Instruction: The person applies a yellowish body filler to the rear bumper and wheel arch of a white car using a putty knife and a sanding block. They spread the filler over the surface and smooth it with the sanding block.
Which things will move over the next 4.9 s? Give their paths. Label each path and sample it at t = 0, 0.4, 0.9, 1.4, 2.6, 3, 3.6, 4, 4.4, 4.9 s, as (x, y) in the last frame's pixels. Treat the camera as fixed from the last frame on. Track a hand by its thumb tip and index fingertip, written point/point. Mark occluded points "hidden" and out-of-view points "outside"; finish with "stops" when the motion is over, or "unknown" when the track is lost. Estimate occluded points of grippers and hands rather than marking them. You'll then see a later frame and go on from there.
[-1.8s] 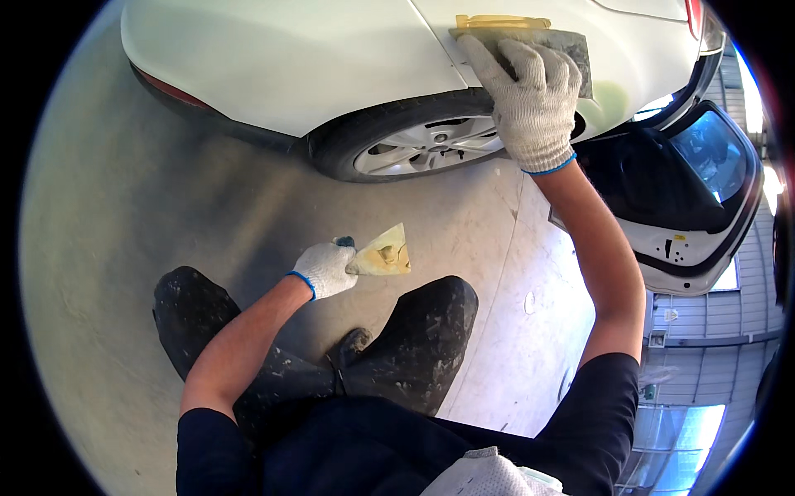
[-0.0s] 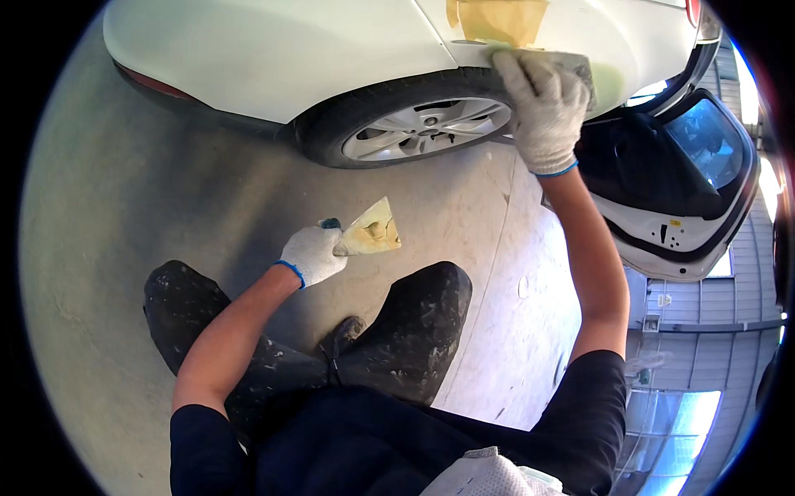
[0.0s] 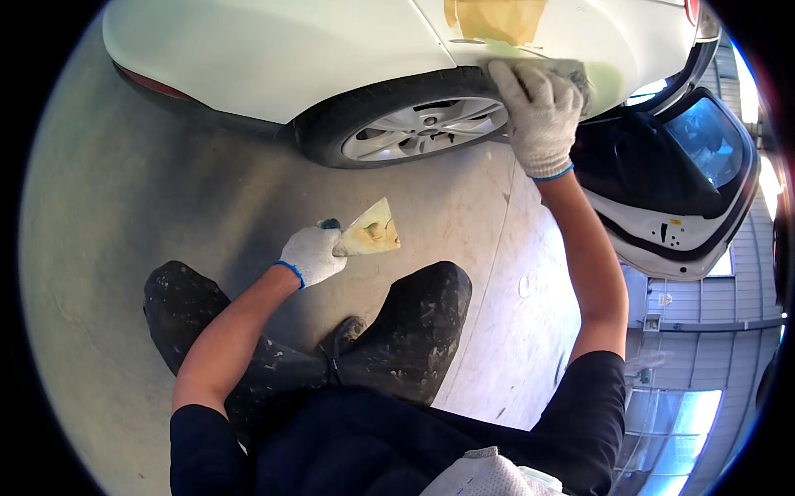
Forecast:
flat rectangular filler spreader: (540, 74) (536, 34) (516, 32) (531, 20) (523, 47) (524, 16) (540, 32) (522, 70) (552, 32) (530, 69)
right hand: (523, 91)/(496, 60) (518, 65)/(479, 27) (492, 61)/(453, 32) (503, 49)/(460, 14) (497, 70)/(460, 42) (518, 58)/(481, 20) (535, 59)/(499, 16) (503, 89)/(471, 56) (539, 51)/(508, 10) (516, 95)/(495, 58)

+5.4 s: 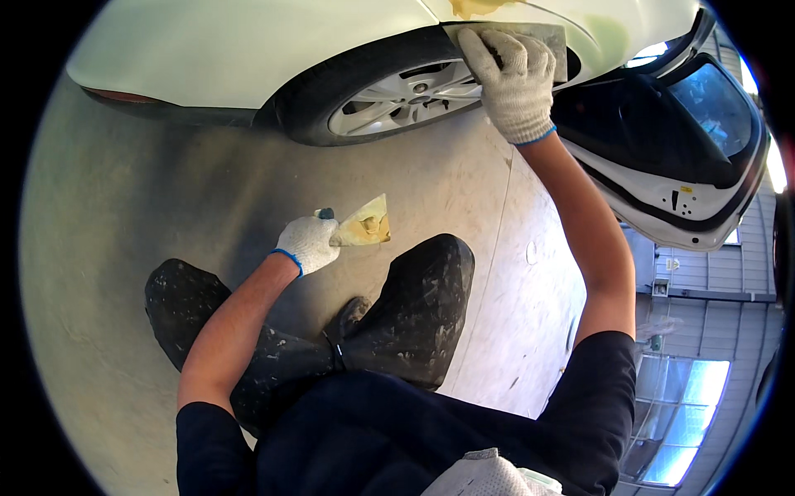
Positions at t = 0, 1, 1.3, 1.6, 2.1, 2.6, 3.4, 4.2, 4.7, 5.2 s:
triangular putty knife with blue grip piece: (360, 227) (360, 230) (359, 231) (362, 233) (357, 232) (360, 230) (351, 234) (357, 228) (352, 229) (375, 205)
flat rectangular filler spreader: (512, 43) (518, 45) (528, 33) (530, 36) (549, 25) (519, 48) outside (497, 5) (543, 34) (543, 166)
left hand: (334, 244)/(327, 238) (333, 246)/(329, 241) (332, 246)/(328, 240) (333, 247)/(329, 242) (332, 248)/(324, 241) (335, 247)/(328, 239) (328, 248)/(322, 240) (330, 243)/(324, 237) (331, 247)/(323, 238) (367, 232)/(366, 220)
right hand: (484, 60)/(458, 31) (498, 55)/(486, 29) (486, 44)/(469, 17) (496, 52)/(487, 15) (513, 42)/(507, 4) (491, 62)/(478, 29) (496, 8)/outside (501, 16)/outside (532, 56)/(524, 15) (546, 182)/(551, 163)

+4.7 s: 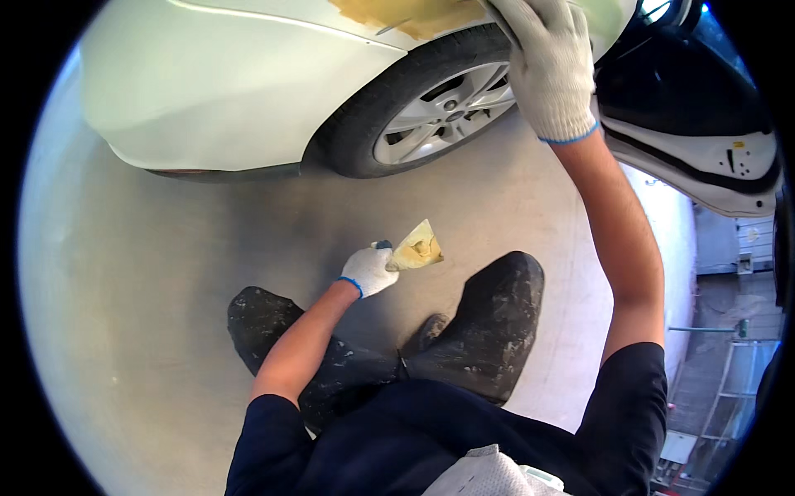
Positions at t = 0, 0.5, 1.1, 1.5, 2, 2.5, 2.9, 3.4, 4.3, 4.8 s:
triangular putty knife with blue grip piece: (414, 250) (421, 226) (456, 122) (461, 115) (547, 150) (544, 148) (571, 163) (556, 182) (588, 206) (558, 156)
flat rectangular filler spreader: (507, 20) (574, 157) (572, 191) (585, 175) (668, 172) (630, 184) (627, 217) (611, 224) (612, 214) (610, 194)
left hand: (395, 270)/(388, 262) (417, 252)/(415, 242) (436, 130)/(423, 114) (442, 128)/(423, 112) (541, 193)/(537, 179) (544, 198)/(535, 183) (563, 205)/(559, 197) (547, 249)/(545, 241) (578, 243)/(570, 235) (549, 207)/(540, 187)
right hand: (510, 47)/(477, 10) (583, 172)/(582, 151) (579, 196)/(576, 180) (594, 180)/(591, 163) (678, 190)/(677, 166) (638, 208)/(637, 180) (634, 222)/(630, 194) (633, 217)/(620, 186) (618, 202)/(596, 192) (607, 227)/(621, 193)

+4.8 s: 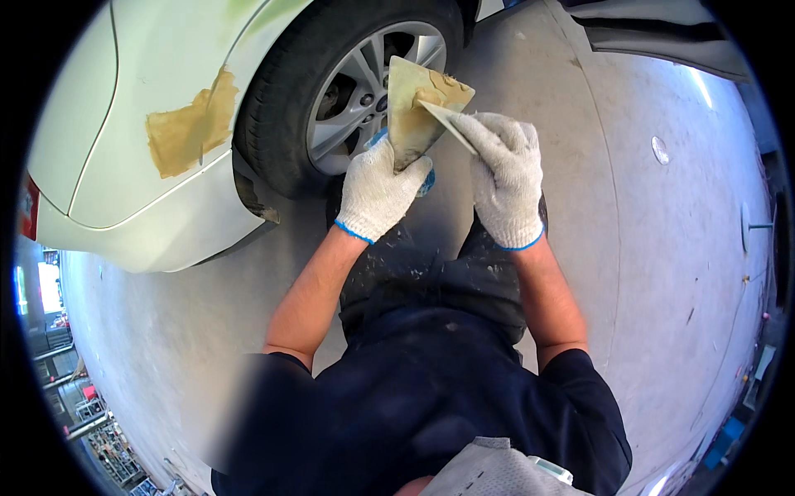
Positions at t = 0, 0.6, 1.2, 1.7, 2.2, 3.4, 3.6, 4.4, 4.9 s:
triangular putty knife with blue grip piece: (414, 112) (419, 98) (368, 189) (362, 205) (347, 130) (364, 202) (373, 215) stops
flat rectangular filler spreader: (452, 124) (447, 136) (445, 100) (309, 24) (368, 127) (326, 22) outside outside (328, 24)
left hand: (423, 162)/(416, 146) (432, 162)/(424, 141) (376, 226)/(378, 216) (376, 238)/(378, 225) (369, 174)/(365, 164) (374, 237)/(372, 228) (382, 245)/(379, 236) stops
right hand: (481, 155)/(456, 118) (457, 163)/(438, 131) (460, 117)/(440, 88) (364, 32)/(294, 24) (388, 151)/(351, 128) (369, 40)/(310, 27) (300, 0)/(232, 14) (285, 17)/(222, 36) (340, 55)/(288, 61)

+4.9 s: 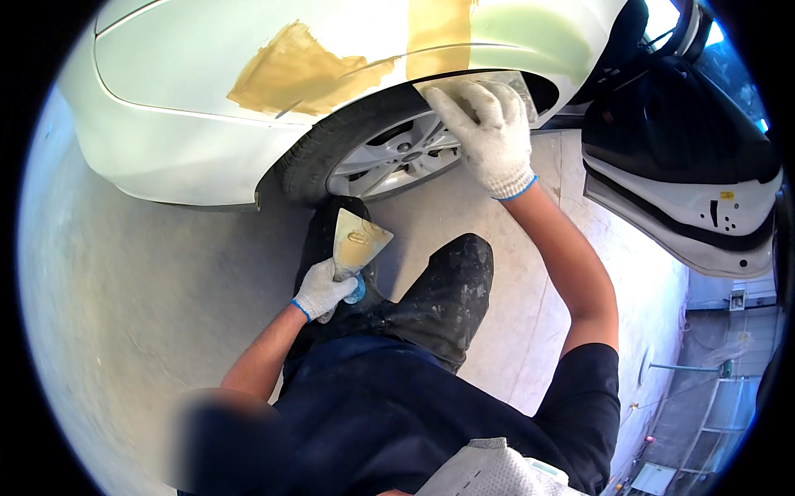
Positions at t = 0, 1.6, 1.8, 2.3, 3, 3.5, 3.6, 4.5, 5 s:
flat rectangular filler spreader: (478, 93) (498, 25) (479, 54) (502, 35) (456, 53) (503, 38) (506, 31) (555, 42) (547, 33)
right hand: (459, 120)/(427, 93) (499, 36)/outside (469, 76)/(434, 47) (503, 48)/(471, 14) (447, 79)/(415, 52) (498, 37)/outside (503, 38)/outside (542, 51)/(527, 12) (538, 36)/outside

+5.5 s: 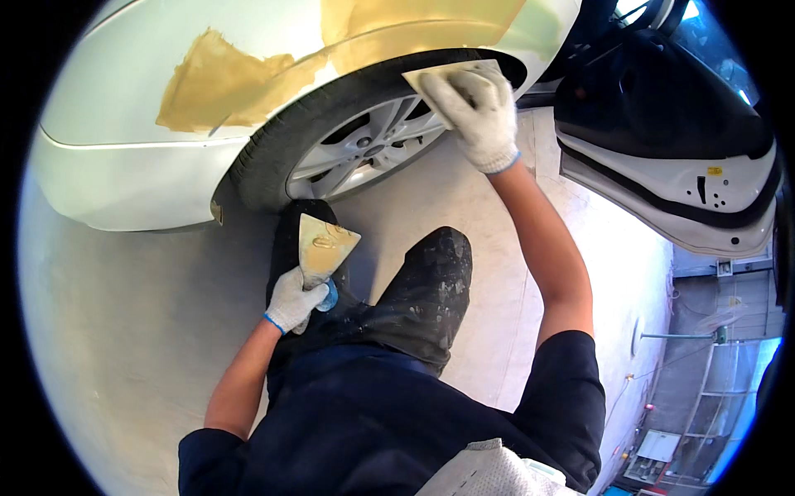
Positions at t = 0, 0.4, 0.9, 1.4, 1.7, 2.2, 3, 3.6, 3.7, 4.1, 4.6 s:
triangular putty knife with blue grip piece: (322, 249) (323, 251) (323, 251) (322, 253) (321, 252) (319, 253) (323, 182) (331, 179) stops
flat rectangular filler spreader: (450, 84) (510, 11) (469, 27) (493, 52) outside (422, 37) (507, 7) (490, 33) (474, 60) (543, 20) (557, 19)
left hand: (325, 287)/(325, 279) (326, 287)/(327, 279) (324, 287)/(323, 279) (325, 286)/(327, 278) (324, 286)/(326, 278) (322, 289)/(323, 281) (305, 202)/(288, 190) (308, 186)/(296, 179) stops
right hand: (451, 98)/(428, 74) (512, 22)/outside (482, 44)/(456, 9) (503, 67)/(484, 35) (490, 15)/outside (453, 47)/(419, 12) (527, 28)/outside (503, 47)/(490, 15) (475, 71)/(468, 47) (542, 37)/(539, 2) (551, 13)/outside

